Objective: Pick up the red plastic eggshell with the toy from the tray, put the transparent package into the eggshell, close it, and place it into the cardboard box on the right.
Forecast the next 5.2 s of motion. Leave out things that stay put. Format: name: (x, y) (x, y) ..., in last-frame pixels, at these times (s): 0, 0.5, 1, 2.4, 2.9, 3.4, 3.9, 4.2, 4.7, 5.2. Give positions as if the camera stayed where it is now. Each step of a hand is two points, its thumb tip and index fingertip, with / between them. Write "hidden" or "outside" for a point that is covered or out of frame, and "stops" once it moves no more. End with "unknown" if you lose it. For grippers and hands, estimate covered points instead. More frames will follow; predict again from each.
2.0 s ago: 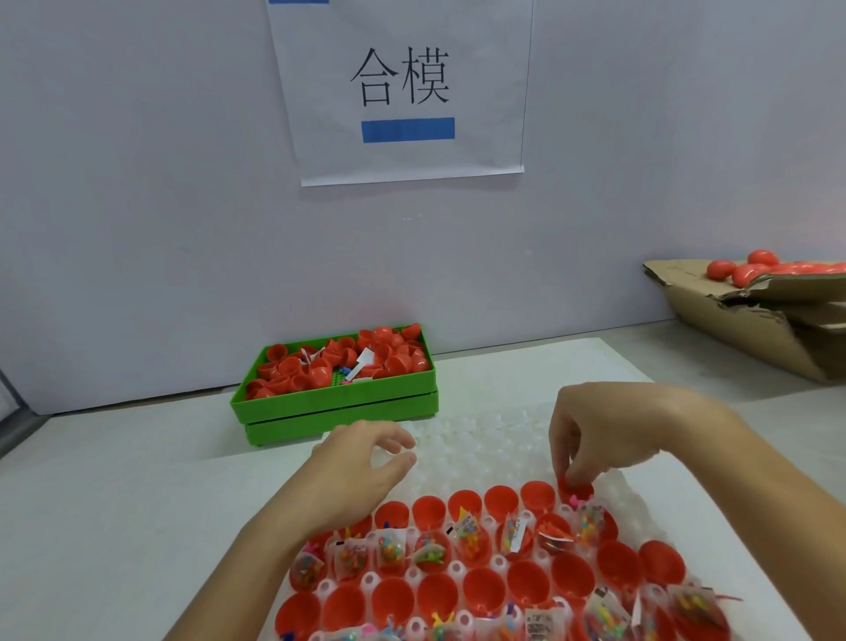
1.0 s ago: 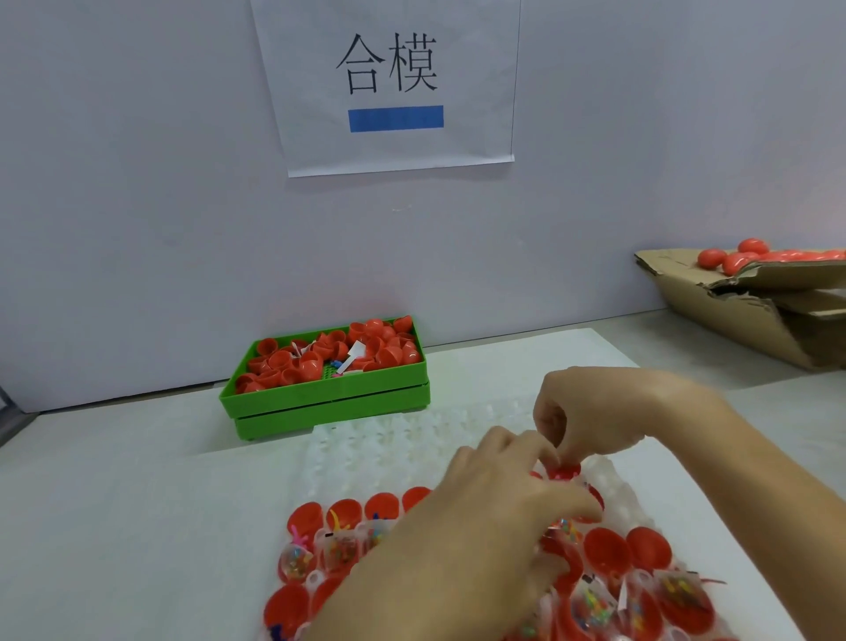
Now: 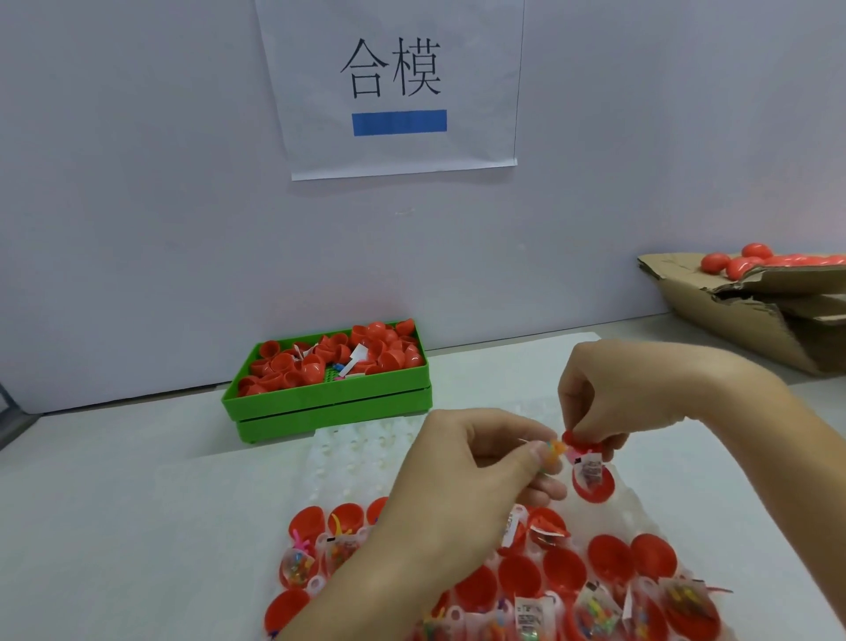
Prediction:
red hinged plastic eggshell: (590, 470) (555, 452) (547, 462) (497, 390) (479, 391) (485, 390) (492, 406) (490, 391) (505, 387) (505, 381)
small transparent package of colorful bits: (554, 452) (524, 412) (543, 447) (486, 392) (466, 380) (472, 380) (477, 379) (480, 378) (492, 383) (488, 371)
left hand: (536, 442)/(558, 440) (529, 402)/(533, 404) (552, 444)/(550, 445) (487, 389)/(482, 379) (498, 390)/(477, 371) (504, 405)/(475, 368) (509, 417)/(489, 380) (504, 400)/(489, 369) (499, 408)/(498, 385) (500, 395)/(490, 367)
right hand: (564, 442)/(574, 446) (555, 424)/(563, 436) (556, 434)/(559, 450) (492, 353)/(501, 373) (462, 372)/(463, 375) (470, 375)/(471, 374) (487, 389)/(466, 407) (472, 381)/(453, 346) (496, 344)/(475, 350) (483, 334)/(485, 348)

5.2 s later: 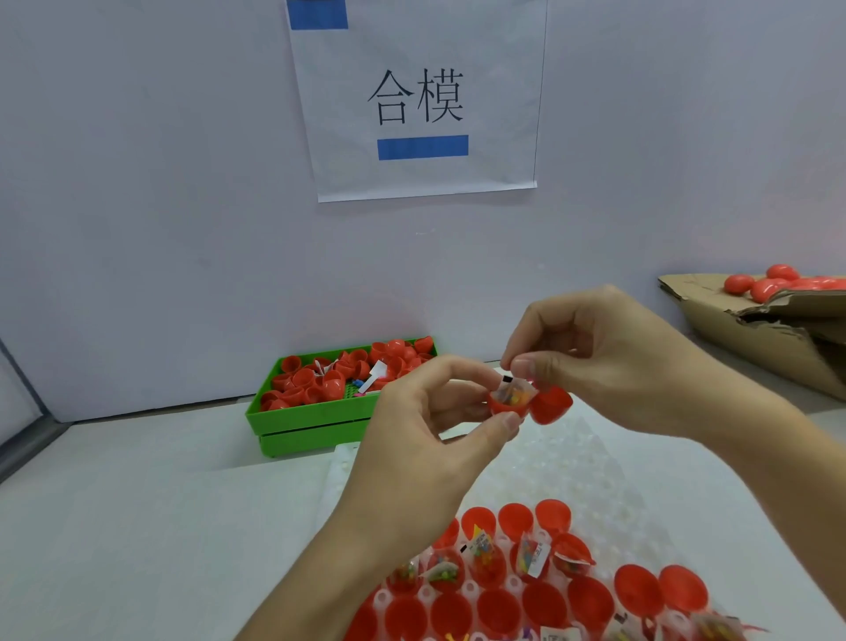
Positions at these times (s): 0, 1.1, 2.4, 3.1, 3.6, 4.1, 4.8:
red hinged plastic eggshell: (530, 404) (512, 390) (504, 372) (495, 369) (486, 357) stops
small transparent package of colorful bits: (513, 394) (489, 377) (491, 386) hidden hidden hidden hidden
left hand: (525, 419)/(516, 390) (517, 397)/(493, 363) (500, 398)/(498, 401) (500, 384)/(502, 362) (470, 360)/(485, 325) (472, 363)/(484, 347) (500, 388)/(485, 318)
right hand: (507, 357)/(510, 371) (493, 372)/(475, 349) (523, 376)/(500, 359) (509, 389)/(496, 358) (497, 381)/(488, 349) (496, 377)/(487, 345) (499, 360)/(488, 341)

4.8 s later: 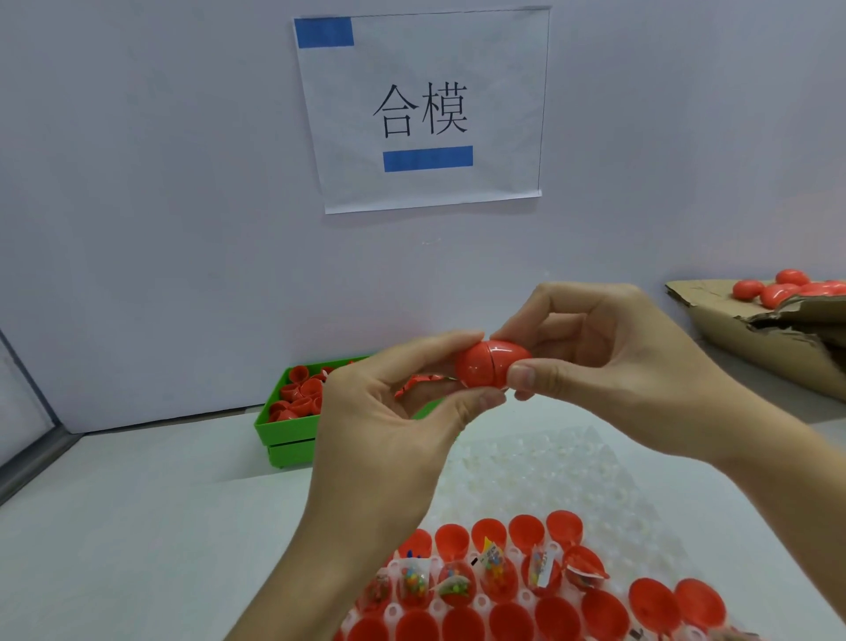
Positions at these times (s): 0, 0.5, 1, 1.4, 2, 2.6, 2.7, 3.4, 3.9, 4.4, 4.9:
red hinged plastic eggshell: (492, 363) (482, 361) (478, 358) (470, 368) (471, 384) (473, 368) (474, 368) (465, 383) (467, 386) (465, 387) (460, 379)
left hand: (510, 401)/(494, 330) (496, 390)/(481, 315) (488, 386)/(479, 313) (455, 378)/(466, 328) (423, 408)/(445, 383) (491, 384)/(483, 335) (485, 382)/(479, 334) (457, 389)/(476, 357) (448, 393)/(464, 354) (482, 402)/(471, 363) (491, 382)/(490, 357)
right hand: (508, 372)/(497, 352) (503, 375)/(478, 332) (496, 362)/(475, 337) (484, 367)/(467, 347) (471, 377)/(453, 368) (490, 383)/(476, 344) (492, 383)/(477, 347) (474, 386)/(450, 367) (477, 392)/(454, 370) (452, 391)/(433, 379) (473, 367)/(429, 357)

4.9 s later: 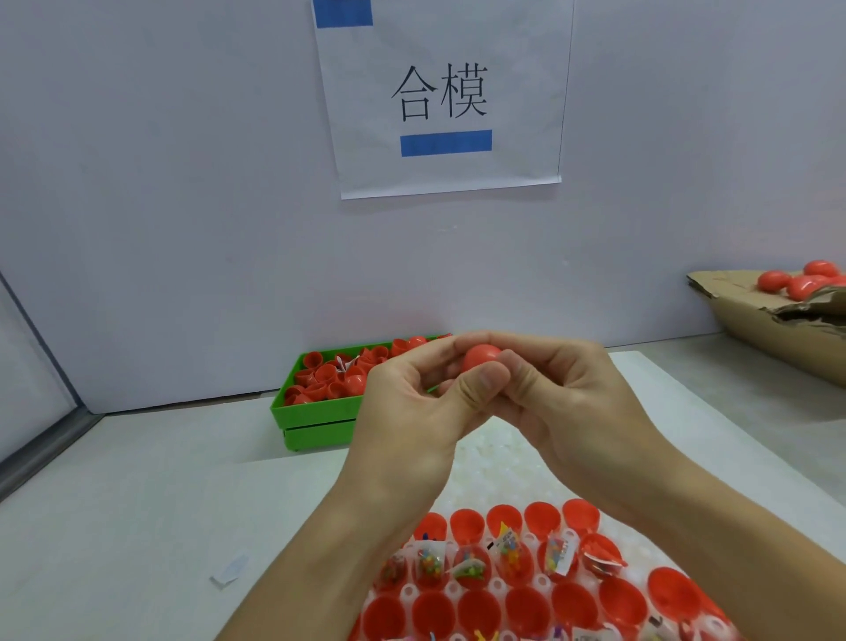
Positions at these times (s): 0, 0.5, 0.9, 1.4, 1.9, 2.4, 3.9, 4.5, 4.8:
red hinged plastic eggshell: (482, 361) (484, 362) (499, 348) (500, 355) (492, 368) (488, 366) (487, 371) (462, 355) (453, 361)
left hand: (515, 364)/(512, 340) (513, 373)/(510, 334) (472, 341)/(482, 336) (491, 335)/(476, 346) (501, 364)/(515, 332) (491, 363)/(492, 298) (511, 378)/(501, 350) (444, 348)/(477, 355) (443, 355)/(465, 353)
right hand: (497, 349)/(452, 338) (503, 358)/(458, 328) (492, 363)/(469, 314) (476, 383)/(476, 329) (494, 373)/(453, 345) (485, 399)/(463, 334) (507, 353)/(497, 374) (491, 360)/(477, 353) (485, 371)/(476, 352)

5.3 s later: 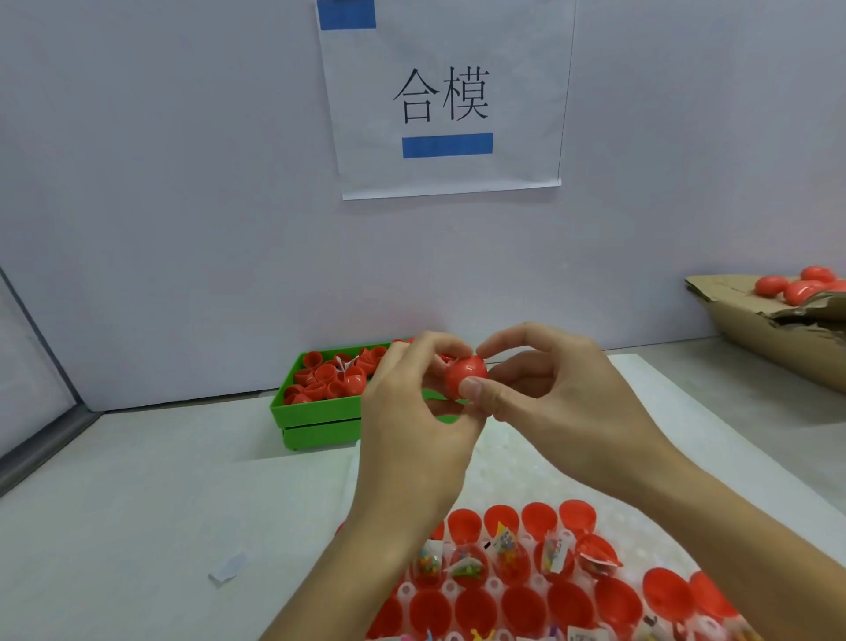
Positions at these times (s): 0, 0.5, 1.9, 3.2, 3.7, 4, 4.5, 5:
red hinged plastic eggshell: (465, 377) (550, 371) (637, 381) hidden hidden hidden hidden hidden
red hinged plastic eggshell: (587, 537) (587, 537) (587, 537) (587, 537) (587, 537) (587, 537) (588, 537) (596, 480)
small transparent package with white label: (598, 559) (598, 559) (598, 559) (598, 559) (598, 559) (598, 559) (598, 560) (597, 495)
left hand: (492, 386)/(480, 358) (403, 424)/(417, 419) (360, 445)/(376, 444) (357, 438)/(375, 442) (352, 439)/(373, 438) (352, 439)/(373, 436) (356, 406)/(380, 400) (567, 527)/(568, 439)
right hand: (459, 381)/(471, 358) (552, 364)/(542, 347) (632, 391)/(642, 379) (620, 399)/(598, 385) (598, 400)/(588, 403) (555, 489)/(558, 489) (557, 504)/(571, 515) (570, 450)/(589, 461)

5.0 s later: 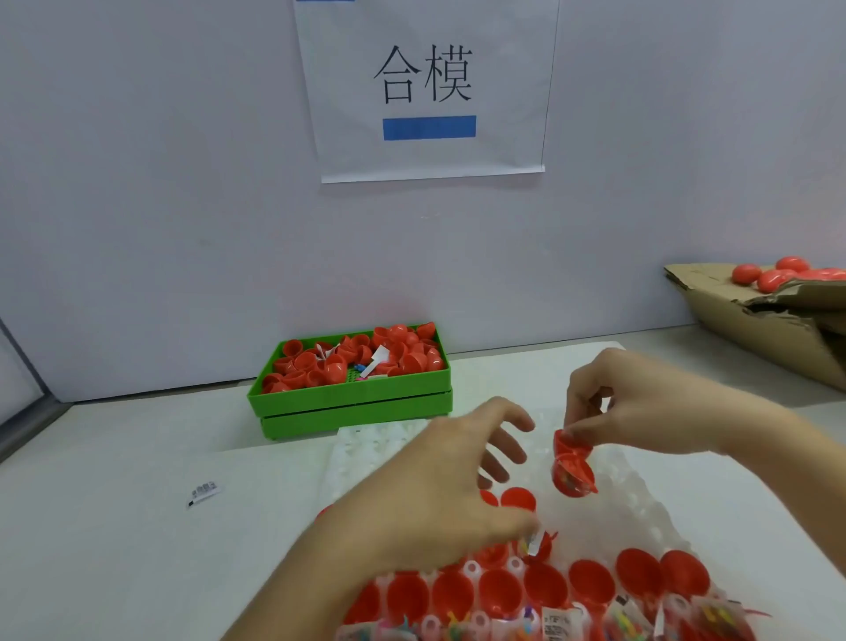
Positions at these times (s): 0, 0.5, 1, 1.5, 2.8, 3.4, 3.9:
red hinged plastic eggshell: (572, 464) (536, 437) (511, 430) (516, 434) (526, 434) (522, 431) (529, 441)
small transparent package with white label: (572, 478) (522, 446) (501, 431) (504, 422) (512, 429) (510, 426) (519, 432)
left hand: (543, 510)/(546, 425) (550, 457)/(538, 438) (535, 444)/(516, 422) (534, 447)/(523, 423) (539, 454)/(530, 427) (539, 451)/(527, 428) (543, 458)/(534, 429)
right hand: (548, 435)/(566, 446) (525, 405)/(542, 431) (507, 447)/(499, 423) (507, 421)/(491, 408) (523, 398)/(501, 403) (532, 421)/(520, 399) (520, 415)/(513, 415)

